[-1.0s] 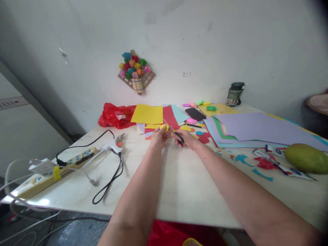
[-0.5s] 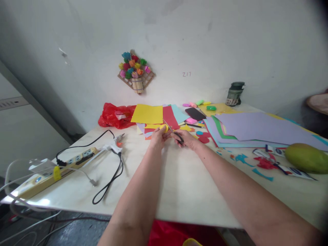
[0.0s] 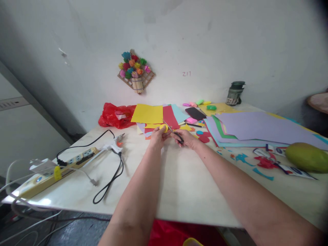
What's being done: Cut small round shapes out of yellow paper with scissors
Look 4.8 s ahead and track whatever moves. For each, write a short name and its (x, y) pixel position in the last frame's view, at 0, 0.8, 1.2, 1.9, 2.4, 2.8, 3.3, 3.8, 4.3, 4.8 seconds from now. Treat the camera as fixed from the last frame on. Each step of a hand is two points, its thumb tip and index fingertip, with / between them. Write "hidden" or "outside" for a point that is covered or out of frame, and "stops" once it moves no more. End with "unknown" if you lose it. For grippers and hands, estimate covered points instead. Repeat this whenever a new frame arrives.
black-handled scissors: (175, 135) (175, 134) (175, 134) (175, 134) (175, 133) (175, 133) (181, 129) (182, 129) (181, 129) (182, 133)
small yellow paper circle: (163, 128) (163, 127) (162, 127) (163, 128) (163, 128) (163, 127) (169, 128) (173, 132) (170, 130) (170, 131)
left hand: (167, 125)/(164, 127) (166, 125)/(164, 127) (166, 125)/(163, 127) (168, 126)/(166, 127) (167, 125)/(166, 127) (167, 126)/(165, 128) (168, 127)/(169, 127) (173, 130)/(171, 132) (173, 129)/(171, 131) (172, 129)/(168, 132)
right hand: (169, 136)/(173, 138) (169, 137)/(173, 137) (169, 138)/(173, 138) (170, 137)/(175, 138) (169, 137)/(173, 137) (170, 137)/(174, 138) (173, 133)/(177, 129) (175, 133)/(178, 127) (175, 133)/(178, 131) (176, 135)/(183, 138)

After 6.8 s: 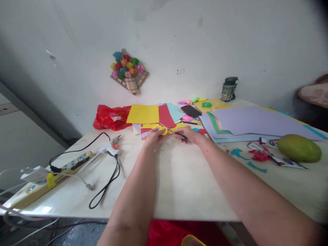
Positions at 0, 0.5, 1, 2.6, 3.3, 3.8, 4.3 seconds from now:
black-handled scissors: (176, 133) (175, 133) (175, 133) (175, 129) (172, 141) stops
small yellow paper circle: (163, 131) (163, 130) (163, 131) (161, 125) (167, 125) (169, 127) (188, 122)
right hand: (173, 134)/(179, 138) (172, 134)/(177, 137) (171, 136)/(177, 138) (171, 134)/(174, 134) (173, 144)/(172, 139) (173, 128)/(174, 132) (193, 122)/(190, 125)

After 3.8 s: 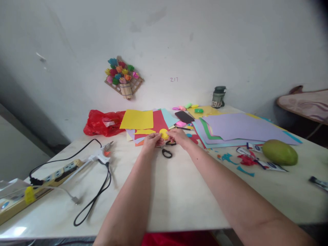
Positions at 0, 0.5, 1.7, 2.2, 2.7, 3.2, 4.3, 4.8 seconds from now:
black-handled scissors: (164, 148) (164, 148) (161, 150) (160, 150) (173, 134) (177, 128) (174, 128) (171, 130)
small yellow paper circle: (163, 133) (182, 128) (187, 134) stops
irregular yellow paper scrap: (163, 138) (163, 138) (163, 138) (163, 138) (163, 138) (165, 135) (164, 137) (153, 131)
left hand: (163, 133)/(161, 137) (157, 130)/(156, 133) (130, 135)/(132, 133) (137, 135)/(135, 134) (147, 134)/(144, 132) (159, 142)/(160, 141) (163, 138)/(161, 138) (156, 132)/(154, 132)
right hand: (167, 134)/(168, 138) (186, 128)/(184, 131) (162, 151)/(165, 144) (168, 155)/(163, 152) (179, 140)/(171, 135) (174, 131)/(174, 128) (167, 131)/(172, 127) (164, 131)/(169, 131)

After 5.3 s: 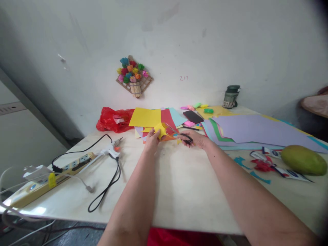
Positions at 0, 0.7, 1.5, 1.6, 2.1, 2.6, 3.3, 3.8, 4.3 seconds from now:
irregular yellow paper scrap: (160, 130) (166, 132) stops
left hand: (162, 129)/(159, 129) (167, 132)/(167, 133) (168, 134)/(168, 135) (168, 134)/(168, 135) (167, 133)/(168, 135) (166, 132)/(167, 135) stops

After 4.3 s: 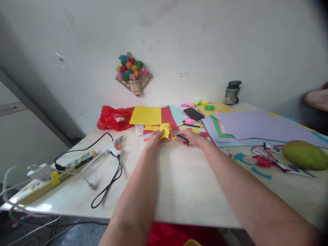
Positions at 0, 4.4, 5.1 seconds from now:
irregular yellow paper scrap: (166, 132) hidden (168, 124)

